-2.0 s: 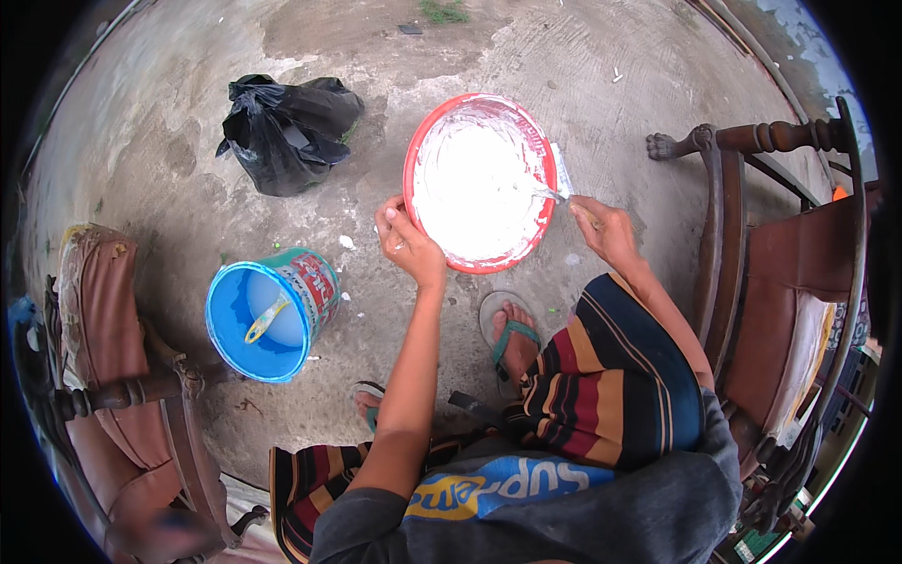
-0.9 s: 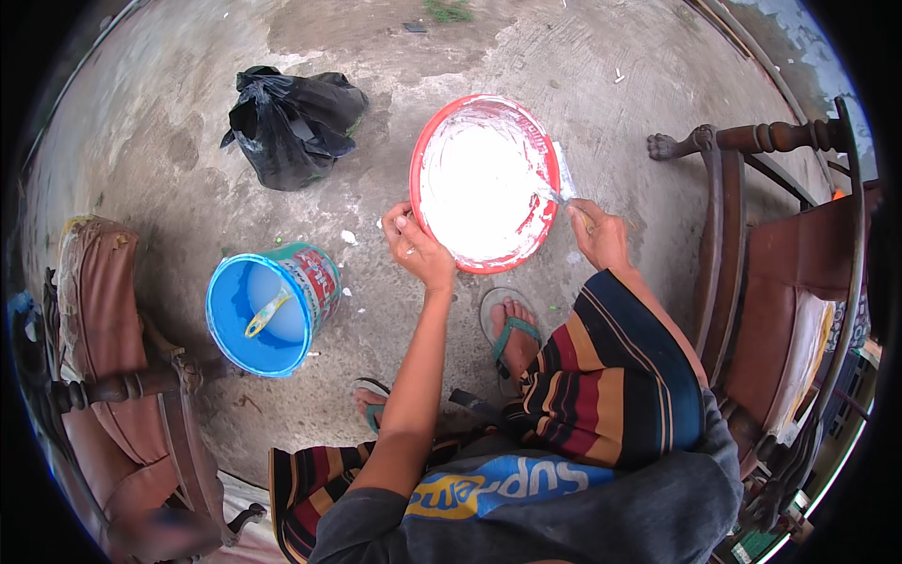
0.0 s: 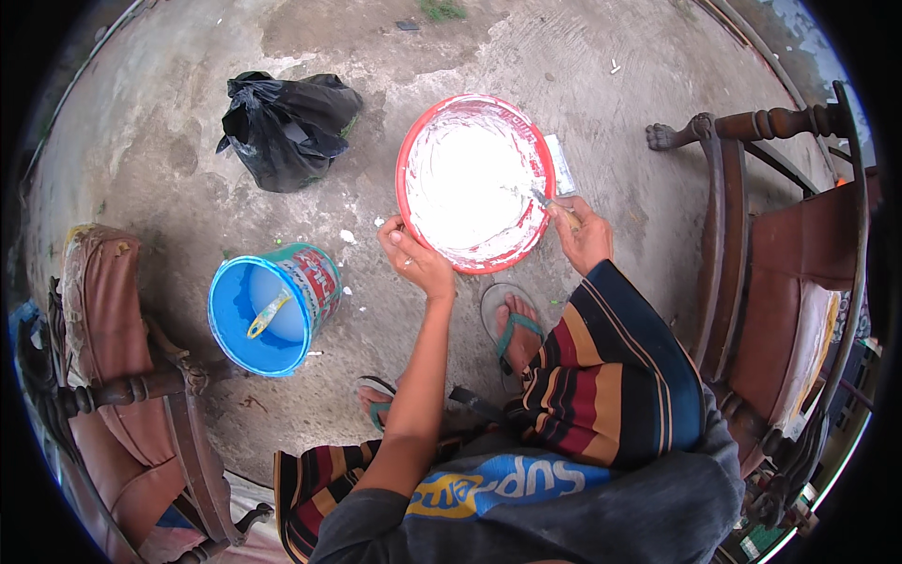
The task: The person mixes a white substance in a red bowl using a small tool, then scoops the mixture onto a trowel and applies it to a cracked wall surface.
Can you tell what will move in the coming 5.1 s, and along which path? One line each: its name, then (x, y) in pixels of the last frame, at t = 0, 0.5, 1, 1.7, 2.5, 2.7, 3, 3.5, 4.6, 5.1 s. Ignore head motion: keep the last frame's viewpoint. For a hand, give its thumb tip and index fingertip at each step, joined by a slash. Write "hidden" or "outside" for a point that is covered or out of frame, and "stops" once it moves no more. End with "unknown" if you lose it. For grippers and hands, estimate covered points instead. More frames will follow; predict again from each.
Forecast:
yellow-handled putty knife: (544, 200) (519, 223) (521, 173) (521, 209) (536, 188) stops
wide flat metal scraper: (561, 165) (561, 165) (561, 165) (561, 165) (561, 165) (566, 159) (580, 148) (684, 164) (759, 314) (443, 425)
black plastic bag: (289, 130) (289, 130) (289, 130) (289, 130) (289, 130) (289, 130) (289, 130) (300, 119) (298, 188) (298, 181)
left hand: (394, 231)/(422, 224) (397, 223)/(431, 216) (385, 220)/(409, 217) (384, 199)/(411, 199) (369, 234)/(408, 245) (380, 229)/(377, 257) (302, 129)/(273, 137) (260, 126)/(247, 104) (235, 223)/(203, 221) (400, 348)/(401, 323)
right hand: (550, 215)/(553, 211) (517, 229)/(518, 226) (528, 180)/(530, 168) (524, 218)/(527, 206) (549, 189)/(581, 156) (536, 202)/(571, 161) (548, 185)/(558, 167) (671, 175)/(663, 170) (743, 272)/(747, 275) (515, 249)/(512, 247)

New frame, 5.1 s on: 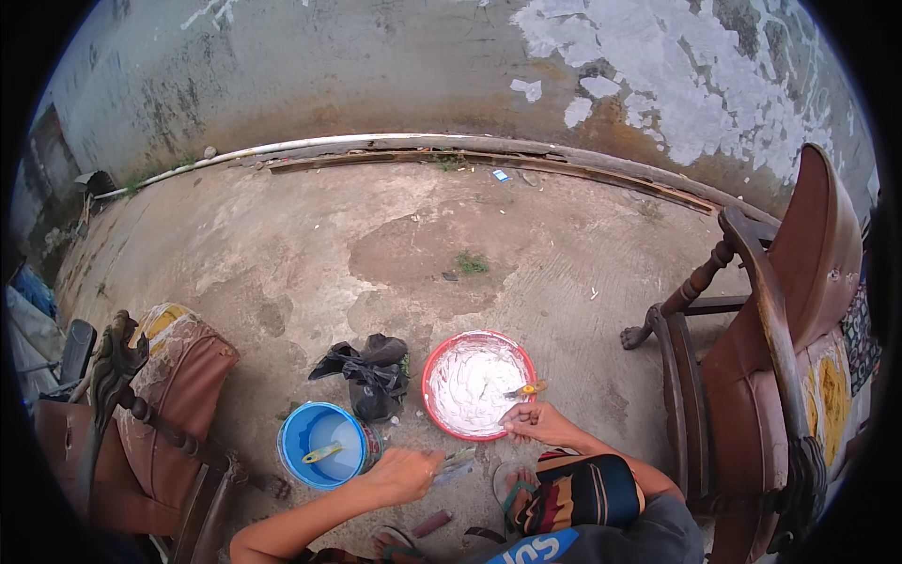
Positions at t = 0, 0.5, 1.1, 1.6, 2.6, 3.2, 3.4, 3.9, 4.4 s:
red bowl of white putty: (479, 385) (493, 398) (489, 387) (618, 292) (590, 97) (499, 76) (471, 73) (415, 90) (403, 97)
yellow-handled putty knife: (526, 391) (543, 402) (544, 391) (704, 302) (637, 80) (546, 61) (512, 58) (448, 80) (419, 94)
wide flat metal scraper: (452, 467) (388, 460) (437, 552) (390, 396) (461, 173) (339, 122) (266, 124) (255, 102) (260, 88)
left hand: (426, 478)/(429, 463) (396, 507)/(380, 485) outside/(416, 558) (361, 448)/(360, 407) (549, 276)/(462, 269) (351, 190)/(345, 208) (273, 175)/(270, 195) (250, 137)/(245, 149) (239, 113)/(248, 117)
right hand: (510, 426)/(509, 427) (538, 425)/(536, 417) (538, 425)/(533, 417) (701, 355)/(688, 355) (651, 89)/(641, 91) (546, 66)/(540, 72) (500, 64)/(497, 73) (427, 85)/(428, 100) (394, 103)/(400, 113)

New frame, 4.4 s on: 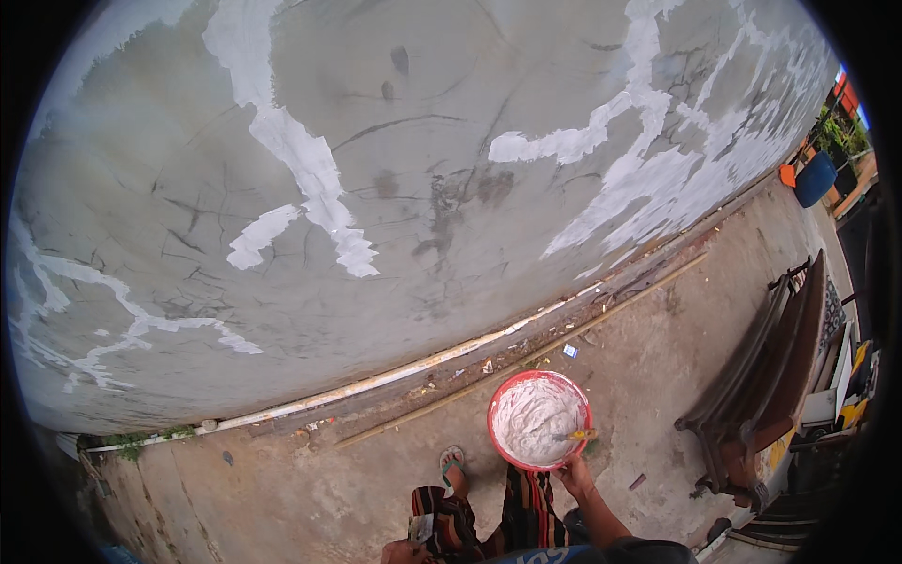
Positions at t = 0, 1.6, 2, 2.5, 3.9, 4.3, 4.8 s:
red bowl of white putty: (540, 420) (557, 387) stops
yellow-handled putty knife: (576, 436) (569, 405) (568, 405) (568, 408) (573, 403) (583, 392) (563, 348)
wide flat metal scraper: (421, 529) (408, 260) (418, 257) (430, 256) (447, 270) (454, 259) (485, 301)
left hand: (425, 549)/(419, 536) (407, 276)/(409, 265) (416, 270)/(423, 261) (423, 267)/(438, 263) (435, 282)/(453, 277) (438, 271)/(454, 268) (472, 308)/(470, 282)
right hand: (564, 458)/(559, 448) (573, 401)/(582, 397) (567, 407)/(575, 406) (568, 409)/(575, 410) (576, 406)/(569, 402) (586, 398)/(579, 395) (564, 360)/(560, 350)

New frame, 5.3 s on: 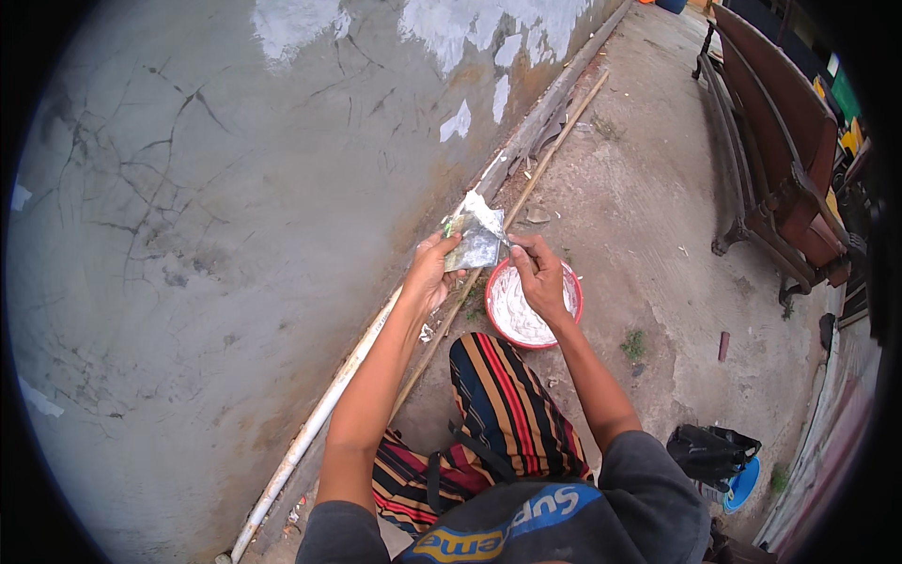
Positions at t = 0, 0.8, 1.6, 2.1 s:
yellow-handled putty knife: (502, 237) (555, 298) (578, 310) (545, 295)
wide flat metal scraper: (474, 241) (516, 297) stops
left hand: (454, 230)/(461, 230) (509, 287)/(510, 282) stops
right hand: (512, 250)/(510, 240) (566, 298)/(556, 314) (583, 314)/(576, 324) (547, 307)/(551, 304)

